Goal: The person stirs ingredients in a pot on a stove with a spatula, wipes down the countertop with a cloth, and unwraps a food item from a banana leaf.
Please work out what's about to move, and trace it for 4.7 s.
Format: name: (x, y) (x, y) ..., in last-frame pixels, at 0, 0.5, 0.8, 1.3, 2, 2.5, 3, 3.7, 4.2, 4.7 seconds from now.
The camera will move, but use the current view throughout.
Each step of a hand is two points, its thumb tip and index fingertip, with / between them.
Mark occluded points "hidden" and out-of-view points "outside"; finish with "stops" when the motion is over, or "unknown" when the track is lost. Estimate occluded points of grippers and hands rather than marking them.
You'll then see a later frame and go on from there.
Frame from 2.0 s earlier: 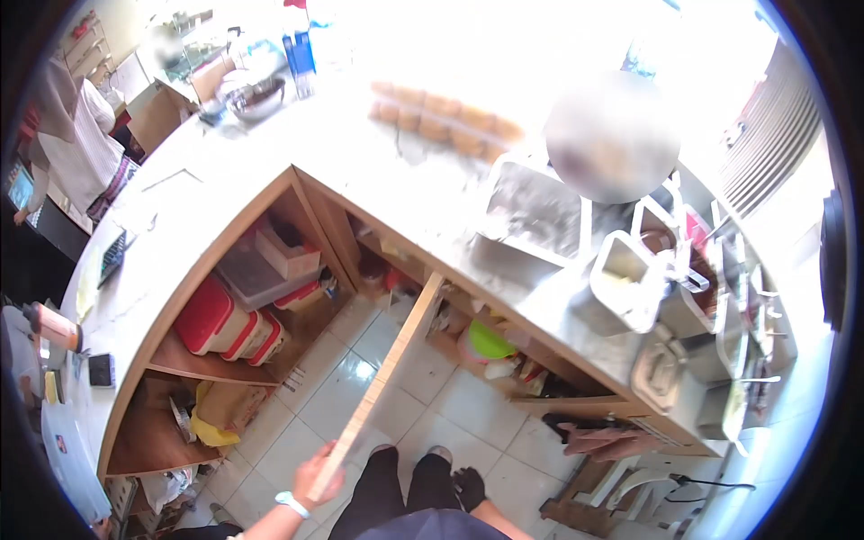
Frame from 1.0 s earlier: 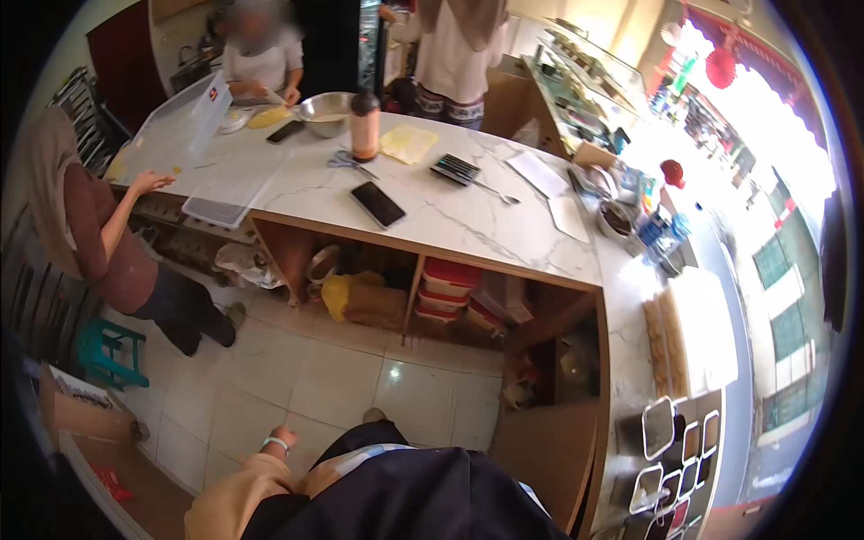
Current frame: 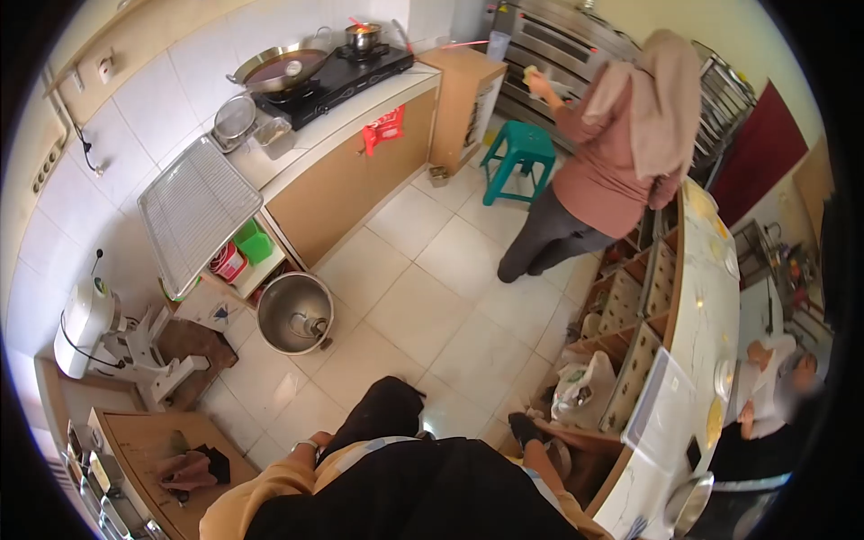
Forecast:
left hand: (339, 441)/(335, 443) (315, 290)/(313, 296) (323, 247)/(323, 252) (385, 223)/(388, 231) (407, 234)/(410, 239) (408, 232)/(411, 237) (413, 238)/(416, 243) (374, 245)/(376, 250) (393, 176)/(397, 181) (401, 187)/(404, 194)
right hand: (509, 419)/(508, 420) (447, 283)/(453, 292) (416, 101)/(410, 102) (397, 69)/(400, 68) (393, 70)/(396, 71) (398, 70)/(395, 75) (396, 78)/(400, 79) (389, 19)/(391, 20) (347, 26)/(348, 27) (343, 22)/(341, 21)

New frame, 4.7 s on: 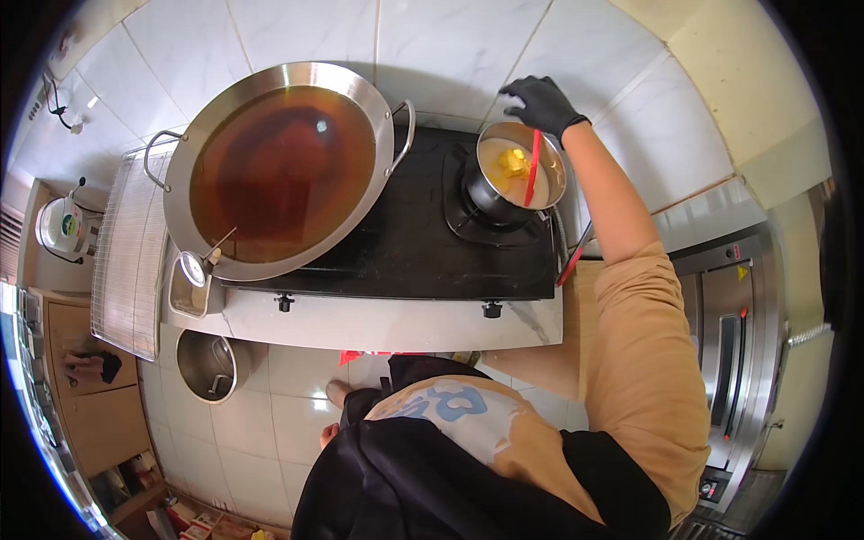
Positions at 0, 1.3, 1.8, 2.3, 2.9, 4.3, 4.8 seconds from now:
red spatula: (533, 165) (543, 164) (583, 193) (532, 172) (570, 182) (519, 157) (544, 200)
right hand: (510, 106)/(510, 97) (580, 145)/(578, 143) (623, 190)/(617, 183) (563, 170)/(563, 159) (591, 171)/(592, 163) (549, 149)/(549, 143) (573, 205)/(568, 189)

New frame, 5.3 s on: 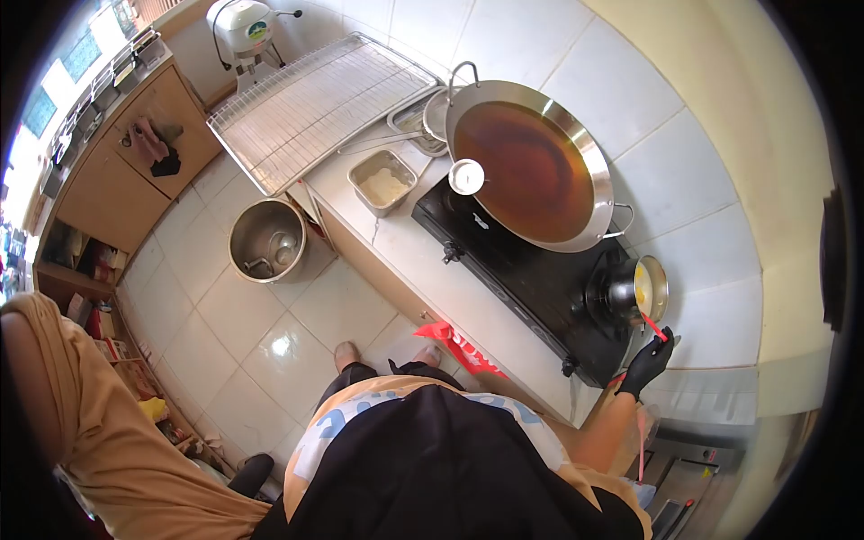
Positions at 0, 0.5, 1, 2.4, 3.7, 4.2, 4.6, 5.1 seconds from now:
red spatula: (652, 325) (623, 341) (486, 393) hidden hidden hidden hidden hidden
right hand: (660, 339)/(669, 329) (647, 357)/(667, 348) (312, 162)/(323, 125) unknown

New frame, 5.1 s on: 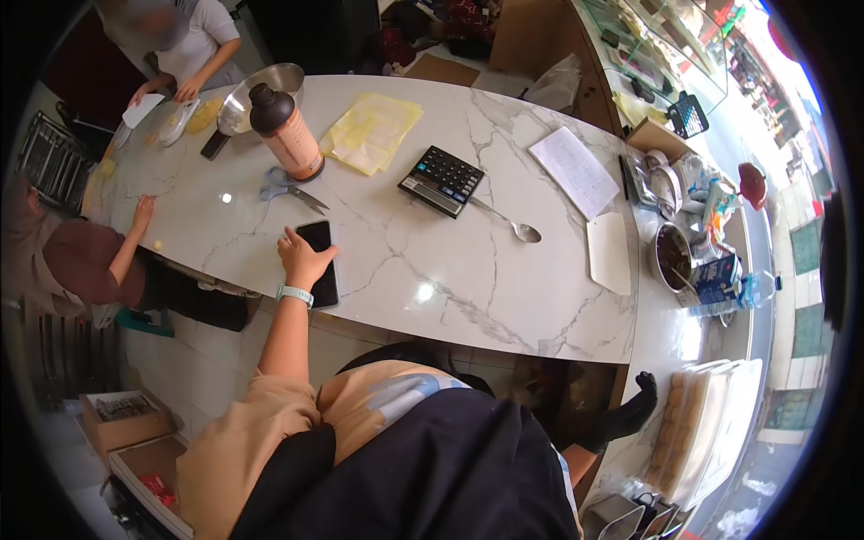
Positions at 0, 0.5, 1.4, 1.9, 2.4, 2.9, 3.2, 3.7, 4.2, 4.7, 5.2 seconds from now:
left hand: (333, 248)/(286, 232) (342, 254)/(296, 249) (343, 278)/(345, 265) (310, 260)/(297, 242) (308, 253)/(284, 241) (300, 253)/(287, 239) (297, 258)/(293, 245) (296, 259)/(292, 245) (297, 256)/(288, 247) (294, 264)/(296, 265) (291, 269)/(297, 274)
right hand: (650, 395)/(652, 381) (670, 370)/(666, 357) (619, 323)/(618, 312) stops

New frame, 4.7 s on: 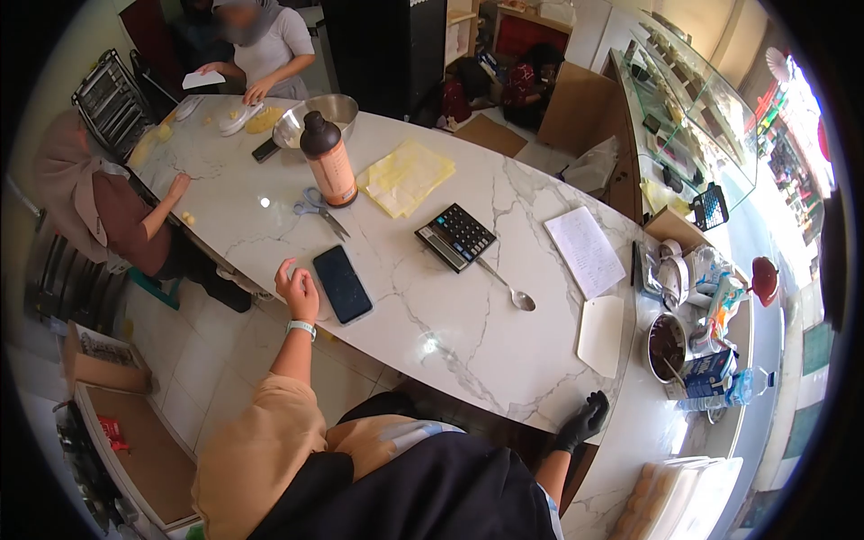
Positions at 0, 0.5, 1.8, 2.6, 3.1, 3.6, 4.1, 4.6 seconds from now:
left hand: (306, 276)/(307, 277) (302, 280)/(306, 285) (299, 275)/(296, 274) (317, 267)/(316, 266) (309, 269)/(304, 268) (314, 275)/(312, 276) (330, 283)/(332, 284) (324, 279)/(322, 274)

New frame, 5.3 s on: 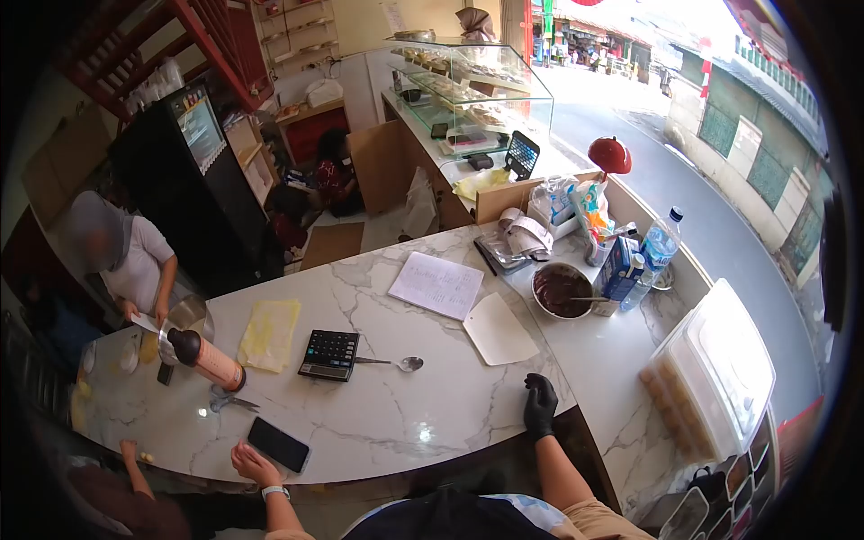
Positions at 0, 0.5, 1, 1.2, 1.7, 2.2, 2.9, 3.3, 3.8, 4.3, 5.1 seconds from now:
left hand: (244, 448)/(241, 445) (244, 448)/(244, 449) (354, 528)/(341, 529) (376, 514)/(365, 510) (441, 472)/(464, 462) (419, 505)/(435, 502) (425, 495)/(440, 494) (440, 492)/(450, 490) (451, 490)/(456, 488) unknown
right hand: (534, 389)/(531, 378) (534, 390)/(531, 379) (533, 390)/(528, 380) (533, 389)/(528, 379) (532, 390)/(526, 380) (531, 388)/(526, 378) (532, 389)/(525, 381) (532, 388)/(527, 380) (531, 388)/(525, 378) (531, 388)/(525, 379) (510, 373)/(505, 367)

